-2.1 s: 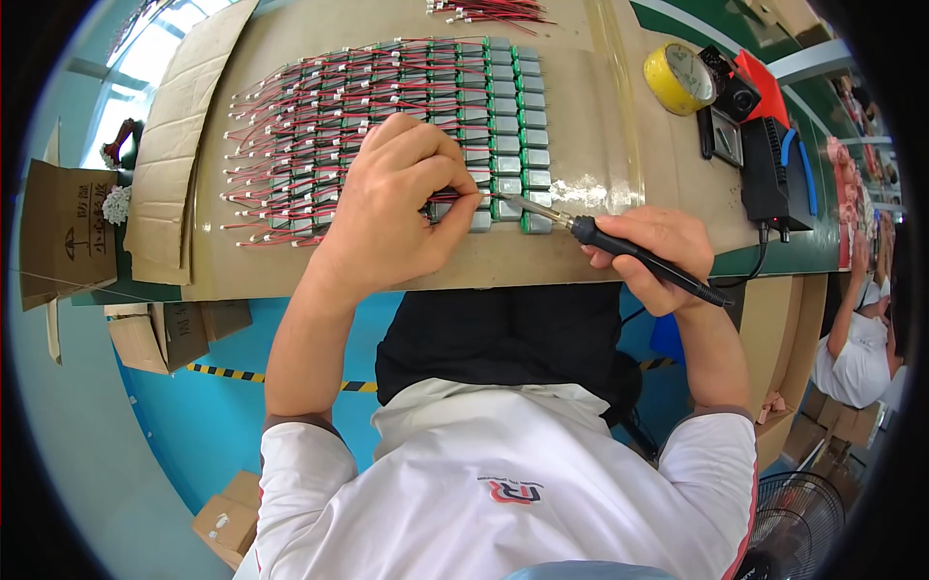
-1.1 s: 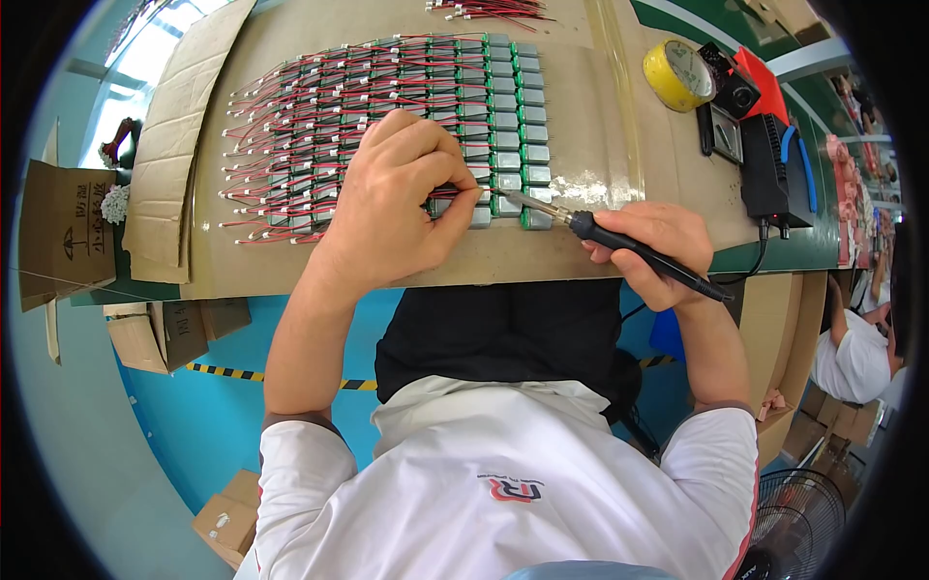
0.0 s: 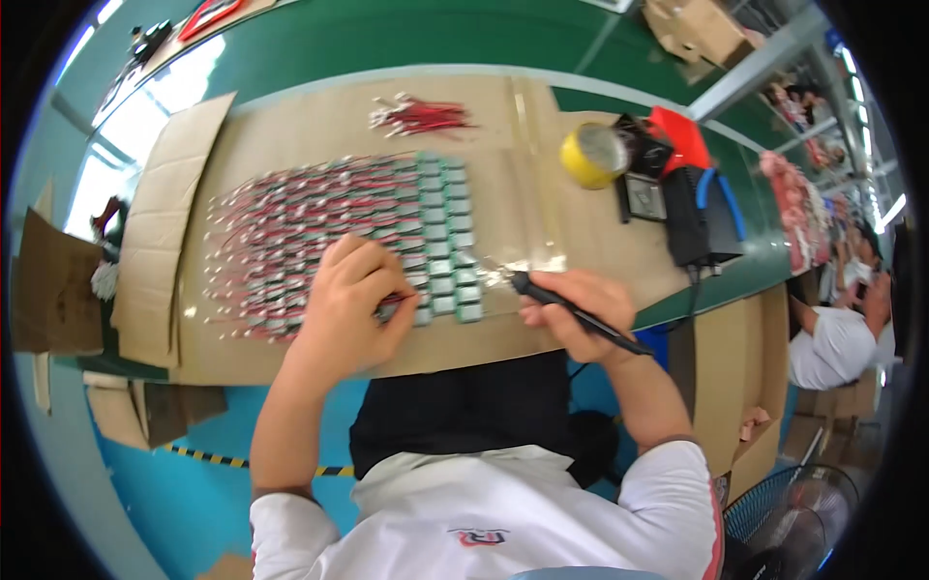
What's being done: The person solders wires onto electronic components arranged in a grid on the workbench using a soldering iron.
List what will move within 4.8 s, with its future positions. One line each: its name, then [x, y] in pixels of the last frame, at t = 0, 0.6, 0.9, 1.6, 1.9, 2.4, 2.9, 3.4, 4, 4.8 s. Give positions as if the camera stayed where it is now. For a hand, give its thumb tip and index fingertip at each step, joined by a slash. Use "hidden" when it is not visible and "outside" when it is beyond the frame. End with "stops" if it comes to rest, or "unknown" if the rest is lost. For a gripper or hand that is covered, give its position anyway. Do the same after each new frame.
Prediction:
black soldering iron: [549, 296] [576, 258] [585, 251] [591, 246] [603, 211] [543, 237] [508, 256] [556, 291] [548, 303] [548, 305]
red and black wire with white connector: hidden hidden hidden [417, 111] [459, 204] [468, 277] [421, 271] [395, 291] stops
left hand: [406, 297]/[400, 296] [417, 289]/[412, 271] [399, 119]/[398, 112] [399, 112]/[394, 110] [432, 223]/[431, 217] [447, 293]/[450, 241] [429, 277]/[429, 266] [414, 293]/[412, 289] stops
right hand: [542, 308]/[535, 274] [582, 269]/[570, 236] [587, 259]/[581, 225] [593, 257]/[587, 222] [568, 237]/[589, 186] [510, 268]/[516, 220] [480, 280]/[475, 237] [564, 298]/[547, 268] [554, 314]/[537, 284] [553, 317]/[536, 285]

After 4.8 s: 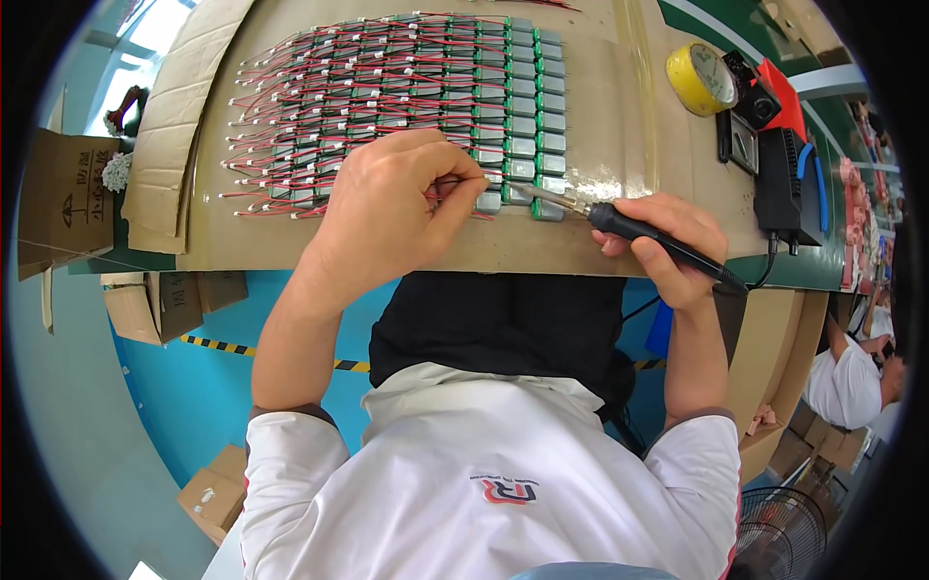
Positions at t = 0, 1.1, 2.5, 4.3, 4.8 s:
red and black wire with white connector: [450, 178] [449, 178] [445, 202] [452, 197] [453, 194]
left hand: [470, 183]/[465, 179] [470, 184]/[465, 180] [465, 215]/[459, 200] [471, 197]/[453, 187] [469, 195]/[452, 187]

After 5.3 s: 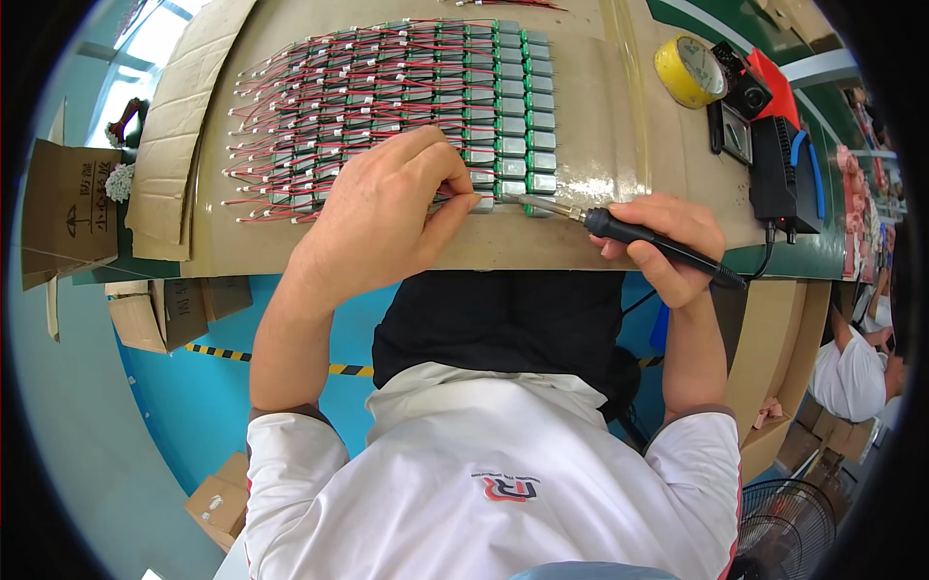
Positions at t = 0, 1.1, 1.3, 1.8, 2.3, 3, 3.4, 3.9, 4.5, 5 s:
black soldering iron: [621, 231] [636, 195] [637, 194] [646, 195] [664, 34] [631, 43] [640, 31] [618, 51] [642, 42] [637, 73]
red and black wire with white connector: hidden hidden hidden hidden hidden outside [508, 38] [550, 72] [473, 8] [476, 33]
right hand: [627, 243]/[614, 206] [644, 212]/[630, 170] [646, 211]/[632, 166] [645, 210]/[634, 167] [648, 38]/[624, 13] [609, 40]/[592, 24] [603, 47]/[606, 10] [581, 66]/[576, 37] [642, 50]/[625, 14] [639, 72]/[621, 52]

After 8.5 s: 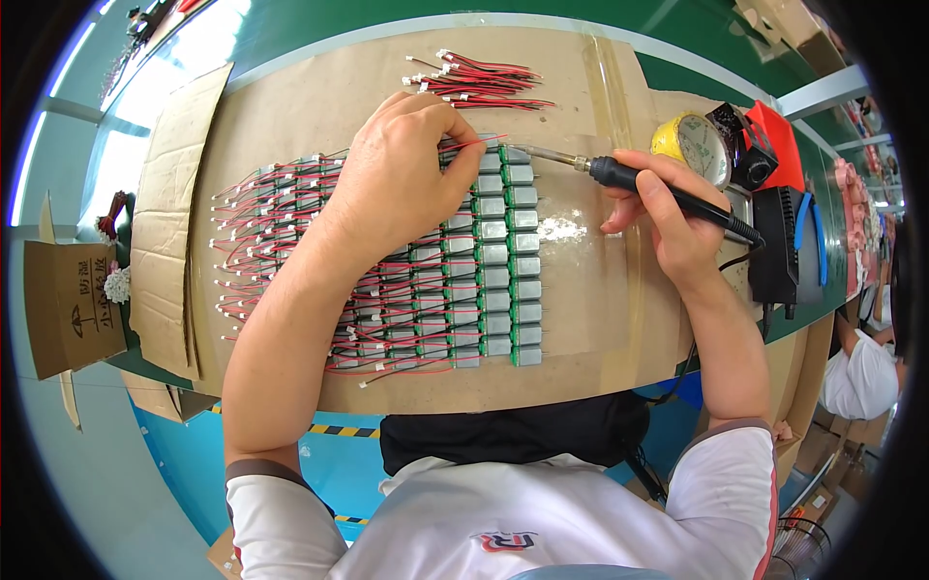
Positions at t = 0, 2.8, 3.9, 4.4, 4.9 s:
black soldering iron: [630, 178] [625, 190] [630, 180] [633, 163] [648, 166]
right hand: [638, 181]/[617, 154] [629, 192]/[610, 165] [634, 184]/[615, 151] [643, 179]/[619, 134] [639, 181]/[623, 140]

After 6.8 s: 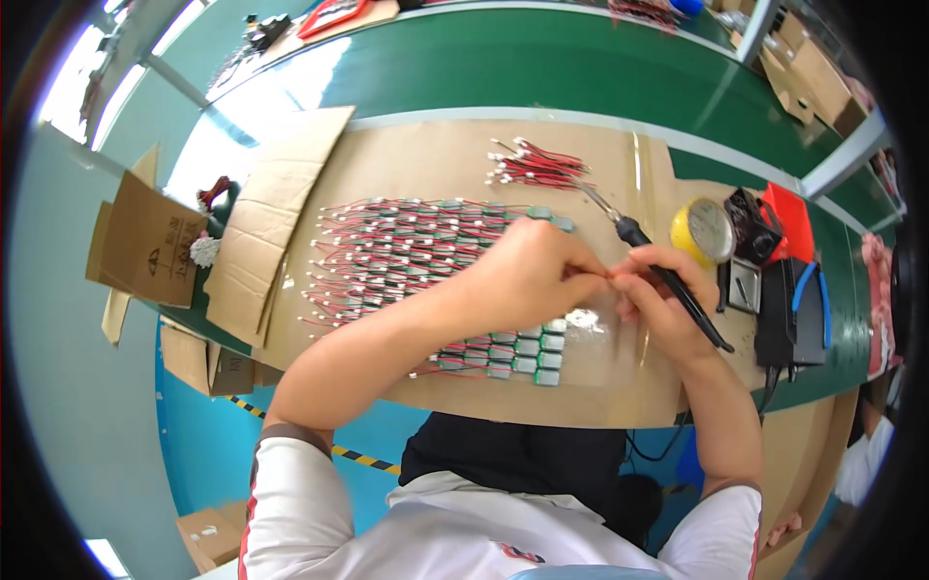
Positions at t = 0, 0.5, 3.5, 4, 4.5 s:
red and black wire with white connector: [604, 275] [530, 236] hidden [519, 229] [518, 229]
left hand: [596, 292]/[595, 278] [558, 243]/[554, 238] unknown
right hand: [617, 283]/[626, 251] [629, 266]/[626, 229] [647, 267]/[635, 245] stops

